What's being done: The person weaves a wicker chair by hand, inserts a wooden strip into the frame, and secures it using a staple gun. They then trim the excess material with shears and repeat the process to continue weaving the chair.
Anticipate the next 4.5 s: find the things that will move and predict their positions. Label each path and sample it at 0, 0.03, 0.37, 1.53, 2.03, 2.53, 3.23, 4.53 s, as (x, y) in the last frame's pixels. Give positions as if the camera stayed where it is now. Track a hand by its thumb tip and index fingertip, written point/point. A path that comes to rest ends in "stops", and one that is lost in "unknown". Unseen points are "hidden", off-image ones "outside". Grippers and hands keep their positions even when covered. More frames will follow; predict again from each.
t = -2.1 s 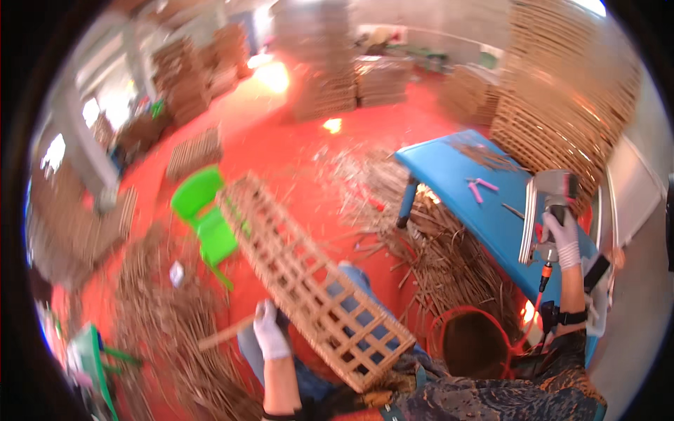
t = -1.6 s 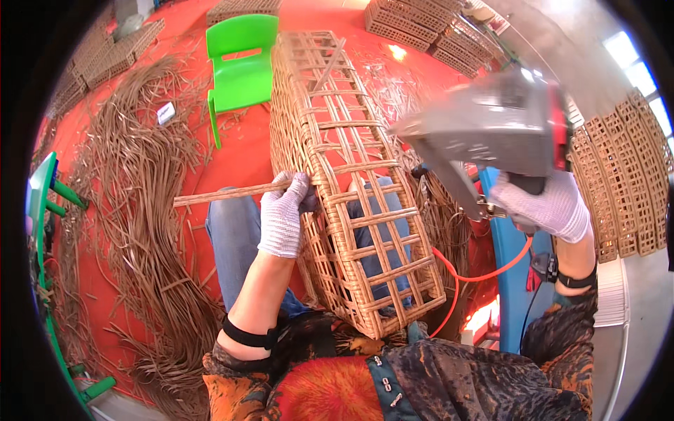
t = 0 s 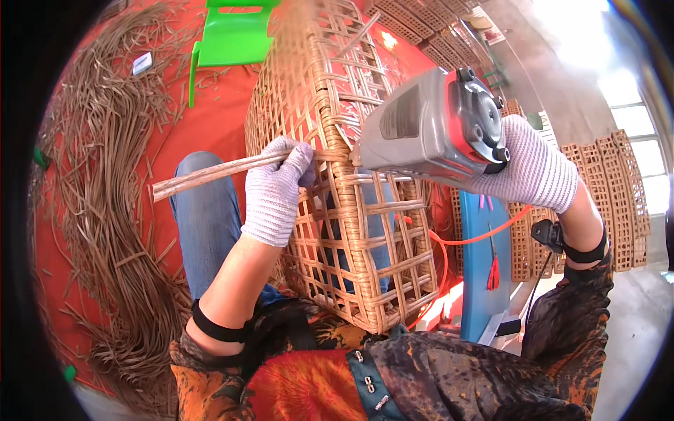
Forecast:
woven wicker chair frame: (342, 184) (342, 184) (342, 185) (344, 168) (321, 165) (312, 161) (475, 157) (350, 155)
gray pneumatic staple gun: (432, 132) (432, 129) (436, 125) (525, 195) (498, 262) (495, 269) stops
pink-handled shears: (485, 201) (485, 201) (485, 201) (485, 201) (485, 201) (487, 195) (511, 276) (411, 201)
tan wicker strip: (221, 172) (221, 170) (223, 165) (221, 163) (205, 161) (209, 163) (337, 136) (238, 156)
left hand: (307, 148)/(309, 160) (306, 146)/(308, 158) (309, 144)/(310, 155) (288, 141)/(293, 151) (251, 145)/(255, 156) (249, 152)/(251, 163) (469, 264)/(452, 193) (293, 145)/(305, 145)
right hand: (464, 181)/(454, 149) (463, 180)/(454, 149) (461, 171)/(454, 146) (512, 204)/(510, 198) (483, 257)/(494, 258) (481, 192)/(481, 199) (508, 321)/(495, 303) (390, 222)/(426, 182)

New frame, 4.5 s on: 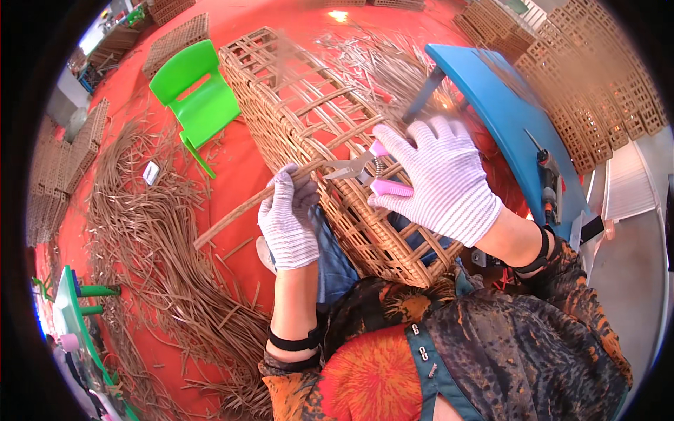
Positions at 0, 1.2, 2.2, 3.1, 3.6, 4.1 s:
woven wicker chair frame: (329, 153) (337, 160) (341, 159) (337, 169) (347, 157) (347, 157)
pink-handled shears: (371, 168) (365, 160) (366, 154) (368, 148) (360, 135) (504, 132)
tan wicker strip: (247, 205) (259, 210) (274, 229) (240, 193) (139, 231) (238, 251)
left hand: (282, 174)/(292, 167) (282, 189)/(294, 183) (304, 206)/(316, 203) (246, 184)/(262, 185) (148, 202)/(152, 208) (235, 266)/(227, 258)
right hand: (381, 190)/(389, 140) (381, 170)/(389, 130) (381, 168)/(384, 124) (379, 156)/(378, 122) (380, 139)/(375, 104) (494, 139)/(502, 133)

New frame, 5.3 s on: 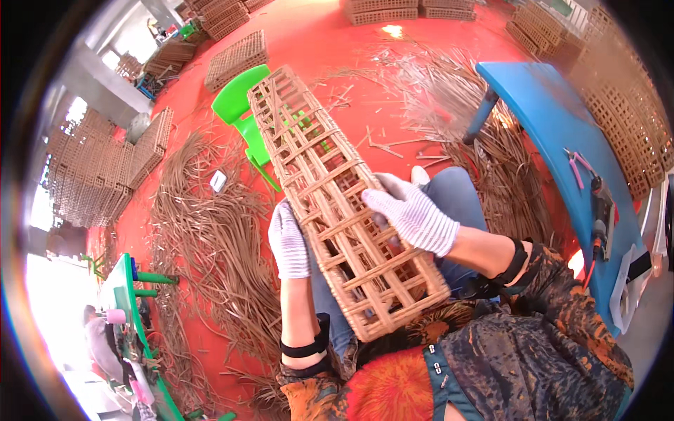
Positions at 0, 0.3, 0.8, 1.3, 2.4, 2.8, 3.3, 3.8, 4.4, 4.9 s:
woven wicker chair frame: (335, 205) (313, 221) (307, 232) (312, 222) (288, 262) (280, 245) (279, 252) stops
tan wicker strip: (336, 89) (336, 89) (336, 89) (222, 143) (214, 175) (285, 133) (265, 145) (296, 147) (295, 150) (305, 145)
left hand: (286, 207)/(298, 198) (257, 202)/(251, 197) (251, 191)/(237, 181) (218, 155)/(221, 157) (185, 229)/(189, 230) (213, 229)/(216, 232) (182, 211)/(181, 208) (186, 213)/(181, 207) (176, 215)/(171, 210) (175, 208)/(175, 203)
right hand: (366, 196)/(366, 197) (348, 233)/(346, 216) (331, 155)/(325, 161) (335, 207)/(329, 227) (252, 214)/(253, 213) (238, 232)/(238, 226) (240, 231)/(241, 224) (231, 233)/(227, 224) stops

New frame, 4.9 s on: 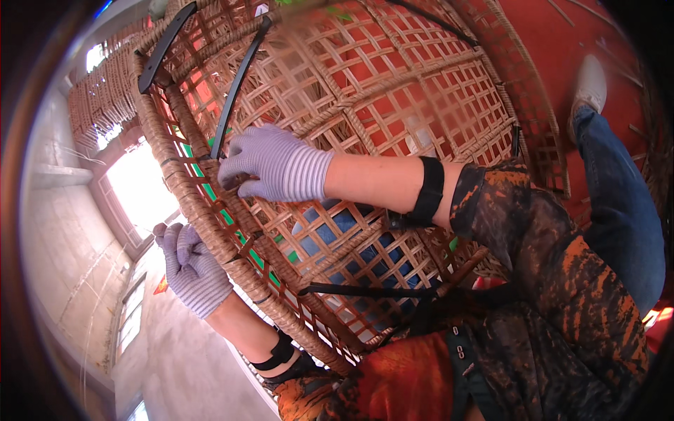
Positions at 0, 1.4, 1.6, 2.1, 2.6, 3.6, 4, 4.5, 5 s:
woven wicker chair frame: (337, 168) (341, 159) (338, 161) (338, 164) (342, 170) (340, 185) (335, 181) (340, 169) (340, 172)
tan wicker strip: (234, 183) (259, 221) (259, 219) (340, 213) (350, 201) (214, 178) (198, 175) (219, 174) (212, 174)
left hand: (161, 237)/(156, 231) (197, 197)/(204, 189) (198, 204)/(206, 197) (198, 185)/(203, 179) (200, 178)/(201, 173) (203, 201)/(201, 192) (188, 182)/(178, 167) (195, 159)/(189, 165) (190, 163)/(185, 167)
right hand: (244, 191)/(234, 179) (269, 205)/(263, 194) (257, 177)/(257, 163) (251, 174)/(243, 164) (256, 178)/(238, 167) (218, 171)/(219, 163) (187, 146)/(193, 138) (224, 70)/(225, 55) (224, 184)/(222, 172)

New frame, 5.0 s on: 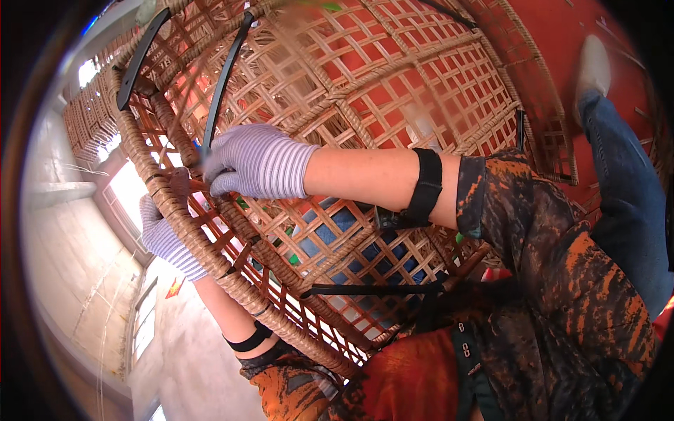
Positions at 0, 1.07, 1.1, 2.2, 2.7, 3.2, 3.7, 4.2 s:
woven wicker chair frame: (332, 168) (349, 148) (346, 154) (356, 115) (352, 110) (362, 107) (346, 93) (334, 132)
tan wicker strip: (200, 181) hidden hidden hidden hidden (235, 151) hidden hidden
left hand: (177, 171)/(173, 176) (229, 167)/(227, 161) (228, 165)/(225, 159) (233, 151)/(238, 145) (230, 151)/(236, 145) (230, 158)/(237, 152) (196, 132)/(206, 128) (170, 140)/(180, 130)
right hand: (213, 189)/(211, 178) (239, 137)/(240, 137) (241, 125)/(239, 134) (262, 98)/(260, 113) (274, 137)/(278, 120) (271, 139)/(269, 130) (244, 108)/(248, 102) (226, 114)/(223, 113)

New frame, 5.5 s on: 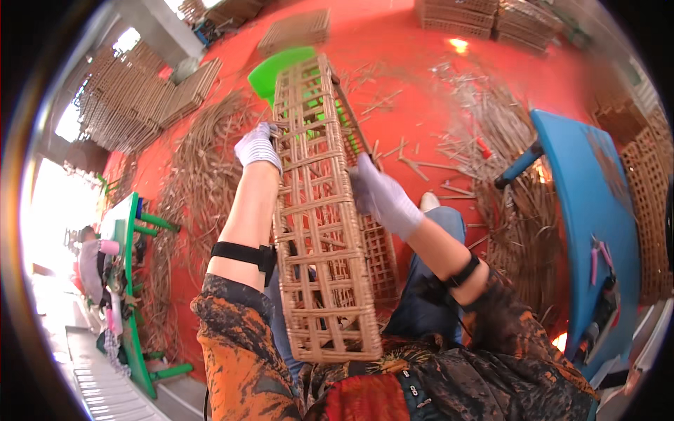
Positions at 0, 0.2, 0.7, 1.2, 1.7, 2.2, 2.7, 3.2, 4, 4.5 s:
woven wicker chair frame: (324, 210) (373, 206) (395, 242) (386, 236) (389, 239) (389, 229) (385, 239) (391, 226) stops
tan wicker strip: hidden hidden (331, 139) (327, 126) (334, 134) (364, 144) (299, 103) (379, 157) (377, 155) (325, 134)
left hand: (259, 127)/(269, 131) (303, 110)/(311, 111) (321, 124)/(327, 130) (316, 116)/(319, 117) (345, 145)/(331, 131) (346, 148)/(342, 142) (350, 149)/(347, 140) (359, 164)/(357, 162) stops
right hand: (342, 170)/(331, 184) (392, 213)/(384, 220) (418, 253)/(424, 254) (333, 141)/(334, 132) (334, 123)/(332, 123) (359, 119)/(364, 126) (306, 107)/(311, 118) (360, 127)/(370, 131) (364, 138)/(375, 143) (337, 133)/(338, 122)

